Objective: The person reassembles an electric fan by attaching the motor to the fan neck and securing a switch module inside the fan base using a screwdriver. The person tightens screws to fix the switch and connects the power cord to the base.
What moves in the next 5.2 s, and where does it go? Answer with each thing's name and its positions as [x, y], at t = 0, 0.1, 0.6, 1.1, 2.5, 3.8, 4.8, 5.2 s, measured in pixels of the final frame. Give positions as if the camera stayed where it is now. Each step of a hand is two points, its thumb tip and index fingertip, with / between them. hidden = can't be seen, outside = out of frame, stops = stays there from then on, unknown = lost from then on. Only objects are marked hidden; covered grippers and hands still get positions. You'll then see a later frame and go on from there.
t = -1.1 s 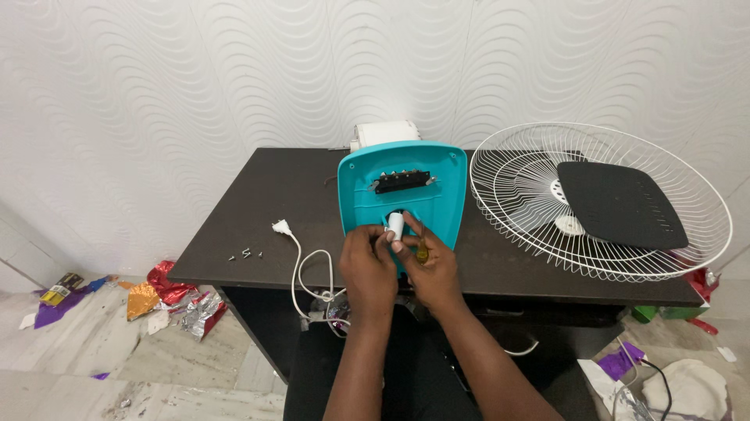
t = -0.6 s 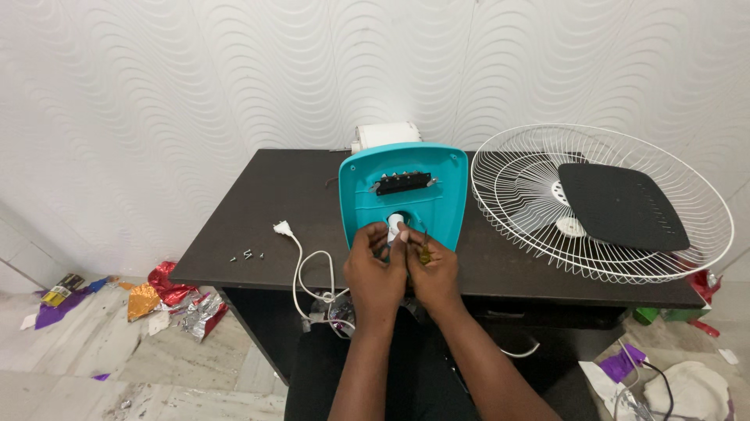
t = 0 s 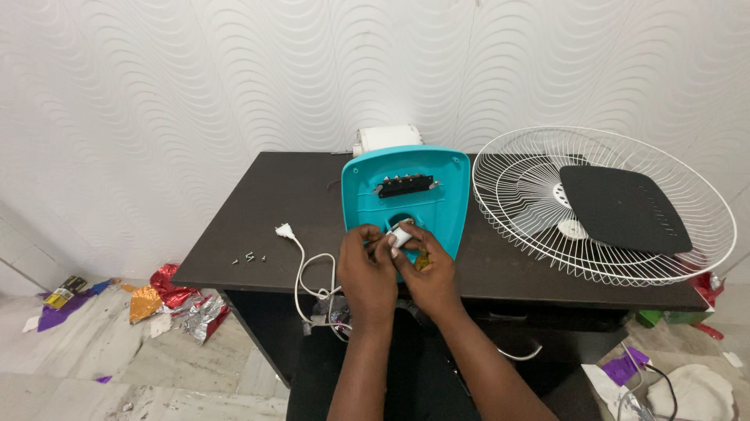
left hand: [386, 239]/[378, 232] [385, 237]/[377, 229] [387, 239]/[382, 228] [385, 235]/[383, 226] [381, 236]/[381, 229] [303, 253]/[300, 248] [274, 255]/[269, 259] [278, 252]/[271, 259]

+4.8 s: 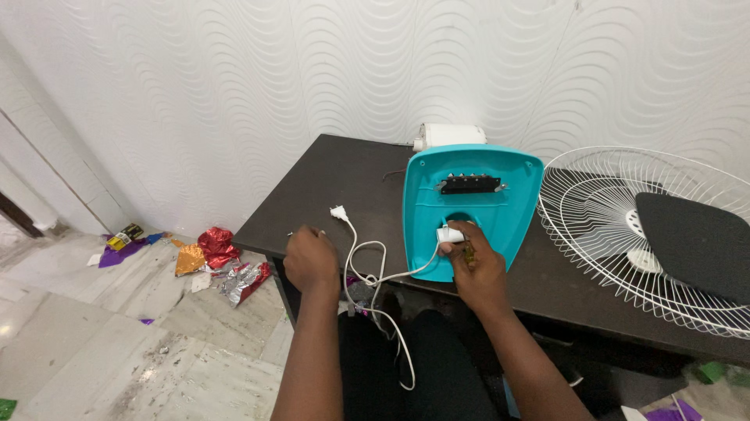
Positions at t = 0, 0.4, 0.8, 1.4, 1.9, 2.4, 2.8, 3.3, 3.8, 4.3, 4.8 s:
left hand: [323, 233]/[317, 236] [327, 231]/[319, 236] [329, 226]/[322, 232] [328, 222]/[321, 228] [392, 243]/[388, 244] [439, 235]/[437, 230] [442, 233]/[439, 228] stops

